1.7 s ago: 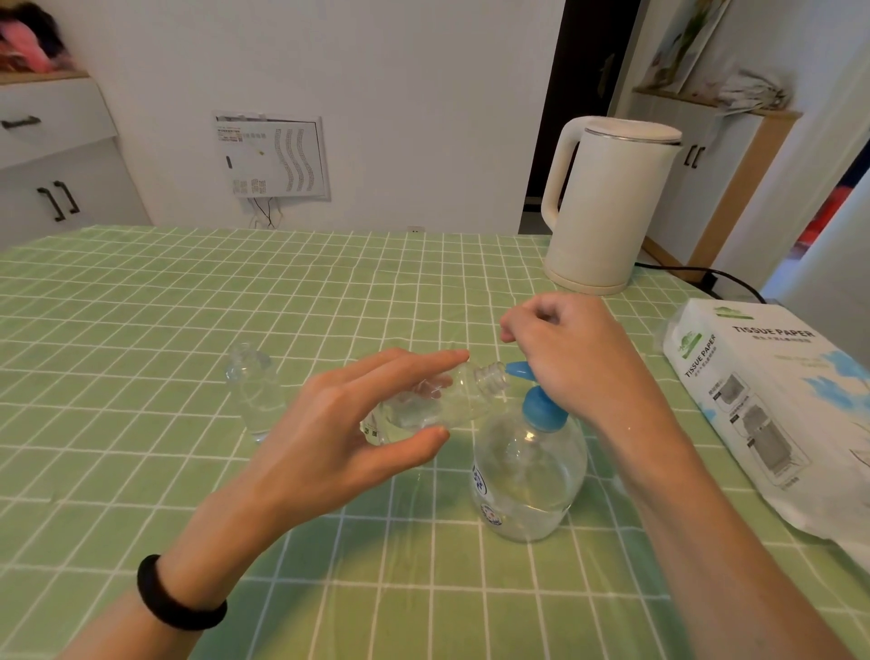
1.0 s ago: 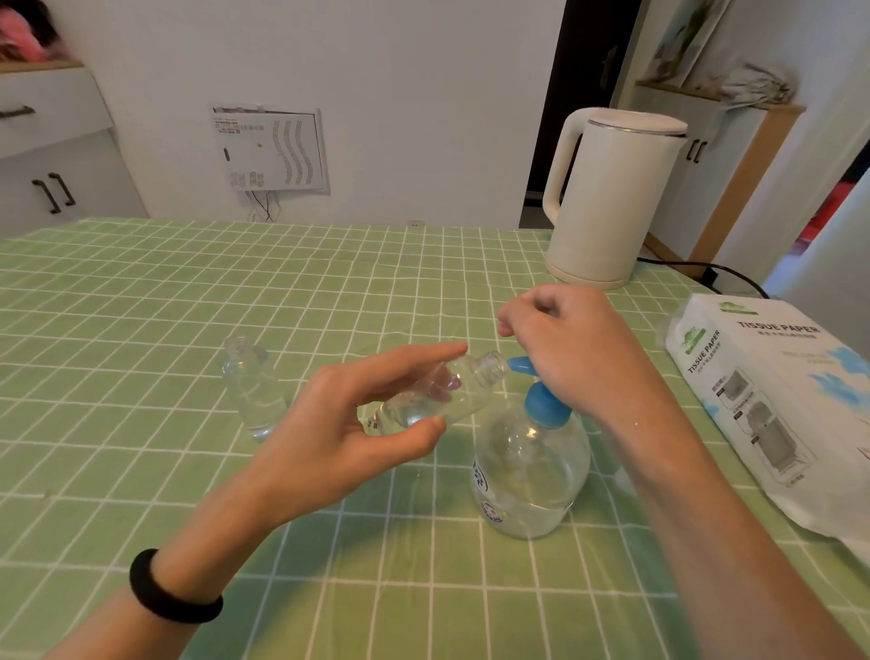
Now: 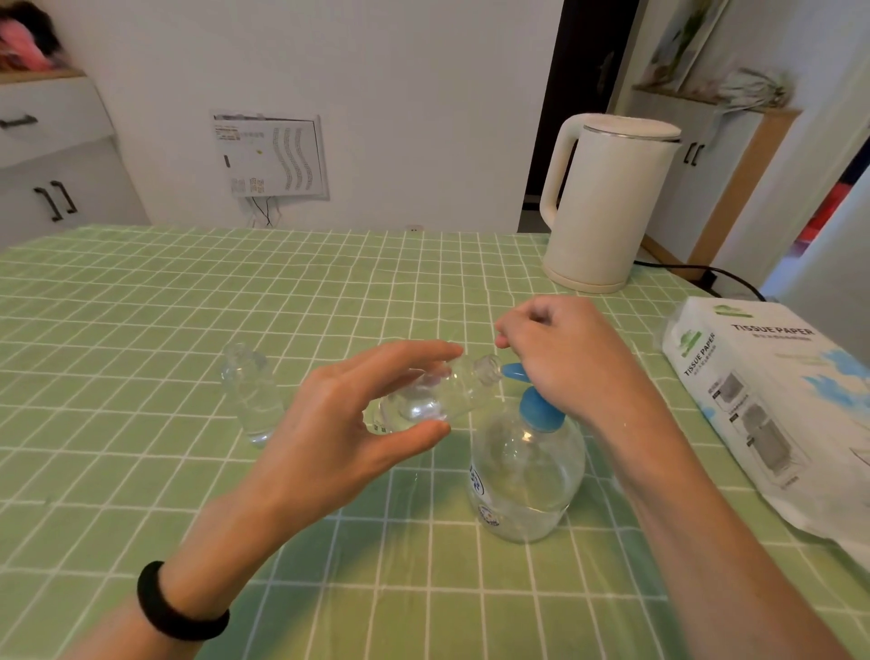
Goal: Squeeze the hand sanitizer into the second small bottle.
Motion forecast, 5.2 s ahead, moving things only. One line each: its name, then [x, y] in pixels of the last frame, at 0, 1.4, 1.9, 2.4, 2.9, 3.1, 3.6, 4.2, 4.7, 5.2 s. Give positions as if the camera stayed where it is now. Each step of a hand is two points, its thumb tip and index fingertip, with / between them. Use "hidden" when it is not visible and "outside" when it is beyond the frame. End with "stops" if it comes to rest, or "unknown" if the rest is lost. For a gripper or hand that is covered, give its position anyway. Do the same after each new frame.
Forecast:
right hand: [508, 318]/[503, 343] [504, 314]/[495, 338] [503, 310]/[493, 337] [499, 309]/[494, 341] [500, 310]/[493, 337] [499, 310]/[491, 337] [499, 306]/[492, 337] [499, 310]/[489, 335] stops

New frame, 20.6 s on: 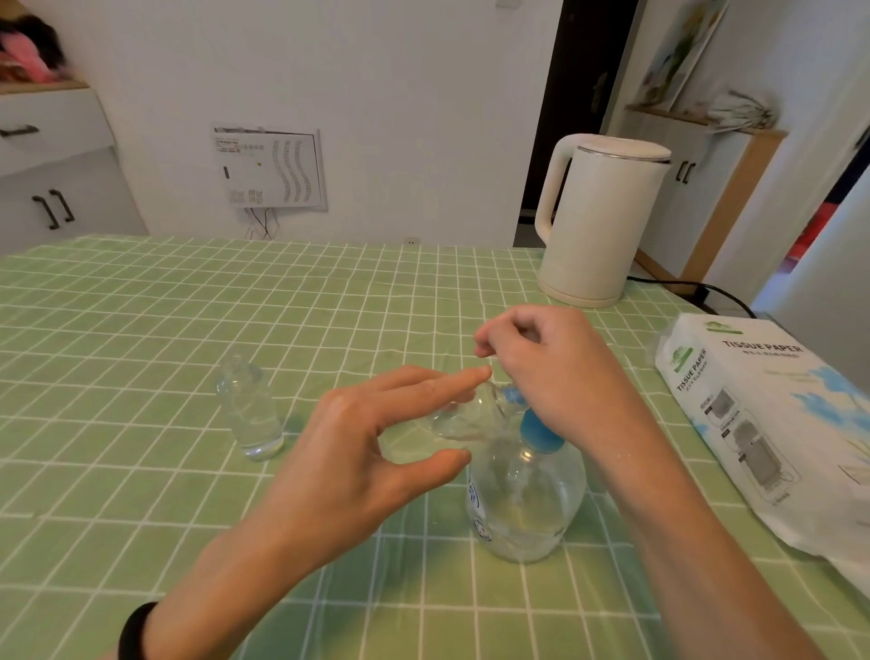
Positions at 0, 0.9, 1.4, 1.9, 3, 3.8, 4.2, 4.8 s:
right hand: [493, 320]/[480, 350] [487, 340]/[466, 360] [489, 337]/[471, 359] [491, 331]/[469, 352] stops

